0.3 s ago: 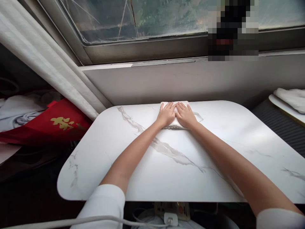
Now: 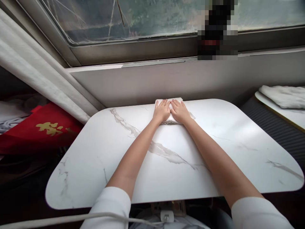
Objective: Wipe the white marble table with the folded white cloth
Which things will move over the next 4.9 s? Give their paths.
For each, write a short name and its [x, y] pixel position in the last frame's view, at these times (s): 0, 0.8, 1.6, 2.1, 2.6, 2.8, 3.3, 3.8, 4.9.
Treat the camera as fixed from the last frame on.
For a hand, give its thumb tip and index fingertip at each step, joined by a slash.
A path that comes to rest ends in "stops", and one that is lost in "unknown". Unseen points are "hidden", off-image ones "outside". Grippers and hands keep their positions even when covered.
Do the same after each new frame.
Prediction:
folded white cloth: [170, 111] [194, 180] [188, 111] [190, 111] [217, 149] [240, 173] [223, 140] [223, 112] [273, 176]
left hand: [168, 107]/[170, 102] [195, 174]/[195, 154] [188, 106]/[185, 101] [191, 106]/[188, 101] [220, 144]/[213, 129] [243, 169]/[232, 146] [225, 136]/[223, 123] [224, 107]/[219, 101] [283, 176]/[271, 152]
right hand: [172, 109]/[171, 102] [196, 179]/[193, 155] [189, 105]/[187, 100] [192, 105]/[190, 100] [219, 142]/[212, 129] [239, 164]/[232, 144] [224, 129]/[223, 121] [224, 104]/[219, 100] [278, 165]/[266, 148]

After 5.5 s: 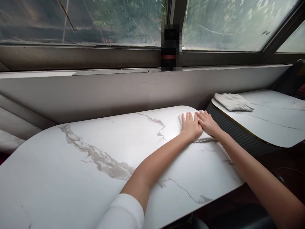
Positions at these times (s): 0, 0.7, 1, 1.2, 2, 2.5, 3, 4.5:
folded white cloth: [198, 127] [189, 116] [195, 137] [201, 160] [171, 132] [165, 116] [166, 149] [131, 125]
left hand: [199, 123]/[195, 115] [190, 113]/[186, 106] [197, 133]/[192, 122] [204, 158]/[198, 141] [170, 125]/[168, 117] [165, 111]/[162, 106] [166, 143]/[163, 131] [128, 119]/[127, 113]
right hand: [198, 118]/[194, 113] [189, 110]/[186, 106] [196, 129]/[192, 121] [201, 151]/[196, 136] [171, 123]/[170, 117] [166, 110]/[163, 106] [169, 138]/[165, 129] [130, 122]/[130, 114]

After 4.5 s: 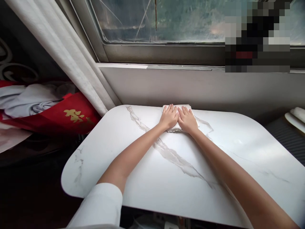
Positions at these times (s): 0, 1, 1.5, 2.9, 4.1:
folded white cloth: [177, 118] [151, 149] [147, 112] [107, 134] [102, 140]
left hand: [177, 113]/[175, 107] [148, 142]/[151, 130] [145, 107]/[147, 102] [105, 126]/[111, 119] [100, 133]/[108, 124]
right hand: [178, 115]/[178, 108] [151, 144]/[153, 129] [147, 108]/[149, 101] [103, 132]/[108, 119] [98, 139]/[106, 125]

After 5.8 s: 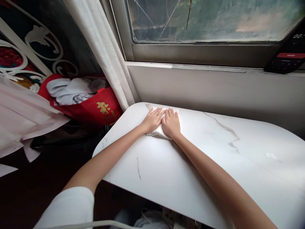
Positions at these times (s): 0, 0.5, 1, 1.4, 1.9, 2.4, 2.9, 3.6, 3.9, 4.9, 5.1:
folded white cloth: [162, 123] [169, 194] [182, 125] [188, 117] [197, 155] [210, 187] [213, 124] [246, 191] [266, 220] [252, 136] [274, 162]
left hand: [161, 118]/[165, 111] [165, 182]/[172, 160] [182, 120]/[183, 113] [188, 112]/[189, 106] [198, 149]/[200, 136] [211, 179]/[214, 159] [213, 119]/[214, 112] [253, 184]/[246, 162] [273, 214]/[266, 185] [257, 131]/[253, 123] [282, 158]/[274, 144]
right hand: [164, 117]/[167, 109] [170, 184]/[168, 160] [185, 120]/[184, 111] [191, 112]/[191, 105] [200, 150]/[199, 135] [211, 178]/[209, 154] [218, 119]/[215, 111] [252, 185]/[249, 161] [269, 212]/[281, 190] [260, 133]/[253, 123] [284, 160]/[274, 144]

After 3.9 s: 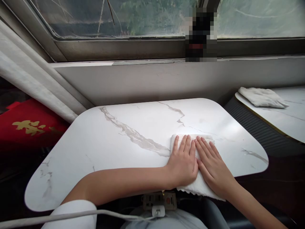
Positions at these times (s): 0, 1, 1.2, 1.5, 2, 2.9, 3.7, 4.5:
folded white cloth: [196, 165] [192, 111] [204, 125] [234, 159] [227, 130] [213, 114] [226, 151] [189, 106]
left hand: [199, 160]/[196, 142] [193, 106]/[191, 101] [206, 120]/[202, 112] [239, 153]/[231, 137] [228, 125]/[224, 116] [215, 109]/[211, 103] unknown
right hand: [198, 160]/[198, 141] [195, 107]/[191, 101] [208, 121]/[203, 112] [240, 154]/[234, 137] [229, 125]/[223, 115] [217, 110]/[211, 104] [231, 145]/[223, 132] [192, 102]/[189, 98]

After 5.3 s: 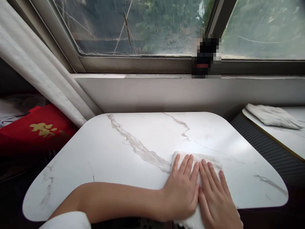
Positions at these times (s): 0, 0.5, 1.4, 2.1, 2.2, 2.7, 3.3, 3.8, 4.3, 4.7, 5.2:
folded white cloth: [199, 190] [172, 140] [165, 163] [144, 138] [143, 126] [128, 121] [102, 194] [111, 139] [112, 121] [100, 129] [61, 187]
left hand: [202, 186]/[202, 164] [171, 136]/[171, 126] [165, 155]/[166, 141] [143, 131]/[144, 123] [142, 120]/[143, 114] [127, 116]/[130, 111] [102, 179]/[112, 159] [109, 133]/[114, 124] [111, 116]/[115, 111] [99, 123]/[104, 116] [60, 174]/[77, 155]
right hand: [199, 190]/[199, 166] [174, 136]/[171, 126] [166, 158]/[164, 140] [146, 133]/[144, 123] [144, 122]/[143, 114] [127, 117]/[130, 110] [98, 206]/[103, 168] [110, 134]/[114, 123] [110, 118]/[115, 110] [98, 125]/[104, 116] [43, 202]/[64, 166]

